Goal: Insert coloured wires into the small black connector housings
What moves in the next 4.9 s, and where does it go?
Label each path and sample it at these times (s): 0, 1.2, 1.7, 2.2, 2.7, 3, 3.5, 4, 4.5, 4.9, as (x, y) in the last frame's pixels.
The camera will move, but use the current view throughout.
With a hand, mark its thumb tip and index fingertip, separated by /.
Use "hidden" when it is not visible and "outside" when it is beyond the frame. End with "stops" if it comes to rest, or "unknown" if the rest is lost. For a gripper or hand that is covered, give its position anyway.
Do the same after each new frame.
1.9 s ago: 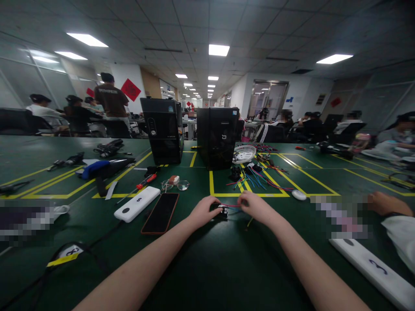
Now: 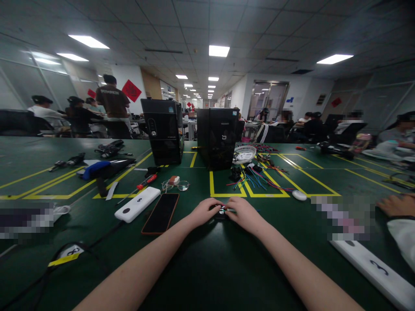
left hand: (221, 207)/(225, 206) (222, 208)/(222, 210) (220, 207)/(220, 207) (219, 204)/(220, 203) (222, 212)/(223, 202) (221, 212)/(223, 201) (221, 212)/(222, 200) (224, 221)/(221, 211) stops
right hand: (227, 212)/(225, 211) (224, 213)/(225, 213) (225, 212)/(224, 211) (224, 210)/(219, 207) (226, 207)/(223, 204) (224, 208)/(222, 208) (223, 209)/(221, 208) (226, 208)/(225, 210) (227, 207)/(226, 209) (233, 202)/(230, 203)

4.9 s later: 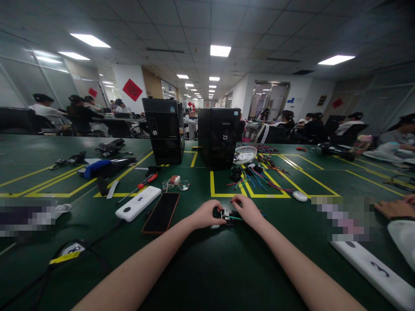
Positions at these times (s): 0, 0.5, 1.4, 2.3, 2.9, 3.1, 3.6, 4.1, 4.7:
red wire: hidden hidden (238, 208) (252, 211) (252, 211) hidden hidden hidden hidden
right hand: (234, 202)/(231, 203) (233, 209)/(232, 210) (236, 196)/(237, 198) (223, 217)/(222, 217) (224, 214)/(224, 216) (226, 207)/(225, 209) (235, 204)/(227, 203) (234, 209)/(231, 207) (230, 208)/(228, 201)

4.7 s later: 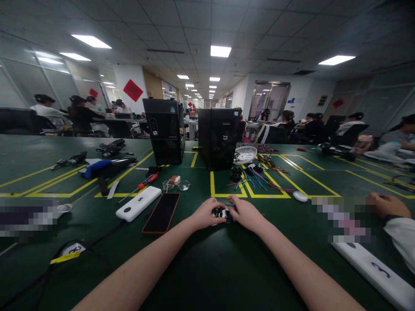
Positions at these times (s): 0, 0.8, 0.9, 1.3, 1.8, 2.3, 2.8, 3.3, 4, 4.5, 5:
black connector housing with coloured wires: (228, 214) (286, 208) (292, 207) (296, 208) (296, 208) (296, 208) (292, 204) (294, 203) (294, 203) (290, 202) (287, 202)

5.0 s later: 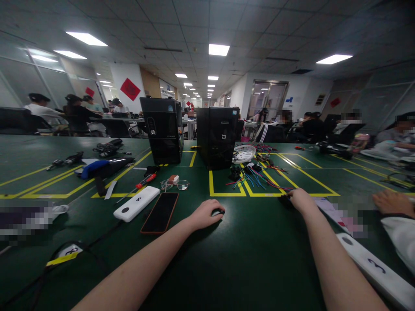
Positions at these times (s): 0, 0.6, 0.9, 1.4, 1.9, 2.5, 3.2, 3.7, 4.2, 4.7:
black connector housing with coloured wires: (285, 200) (283, 201) (283, 202) (281, 201) (240, 207) (223, 214) (215, 215) (217, 210) stops
left hand: (223, 216)/(225, 212) (223, 216)/(226, 212) (223, 216)/(226, 212) (223, 216)/(225, 212) (223, 215)/(226, 206) (220, 204)/(223, 210) (218, 204)/(218, 208) (216, 202)/(218, 209) stops
right hand: (293, 197)/(287, 198) (293, 193)/(287, 189) (294, 200)/(287, 198) (290, 201)/(284, 200) (245, 201)/(243, 204) (227, 210)/(225, 213) (220, 216)/(217, 211) (220, 220)/(218, 212) (219, 222)/(215, 210) (222, 219)/(219, 211)

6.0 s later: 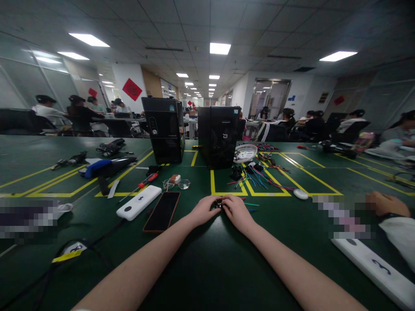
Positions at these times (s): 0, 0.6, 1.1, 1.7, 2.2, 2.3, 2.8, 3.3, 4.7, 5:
right hand: (225, 206)/(221, 205) (225, 206)/(222, 206) (225, 206)/(222, 206) (223, 207)/(219, 207) (222, 213)/(219, 213) (222, 210)/(219, 208) (228, 204)/(225, 202) (228, 202)/(226, 203) (233, 193)/(232, 195) (221, 214)/(219, 215)

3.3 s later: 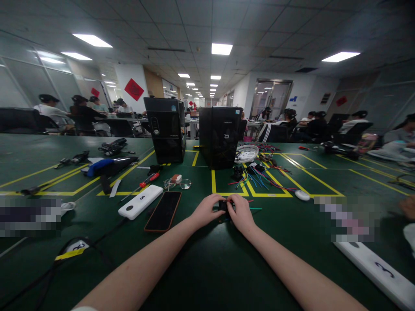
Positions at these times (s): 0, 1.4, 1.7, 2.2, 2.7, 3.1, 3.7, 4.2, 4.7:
left hand: (225, 213)/(228, 202) (222, 212)/(224, 201) (218, 205)/(218, 196) (222, 209)/(221, 200) (222, 209)/(221, 201) (221, 207)/(220, 199) (218, 204)/(218, 194) stops
right hand: (229, 203)/(227, 203) (234, 194)/(234, 196) (222, 215)/(220, 215) (231, 203)/(229, 203) (230, 203)/(229, 204) (230, 203)/(227, 204) (228, 222)/(224, 215) (229, 212)/(227, 212) (227, 223)/(225, 213)

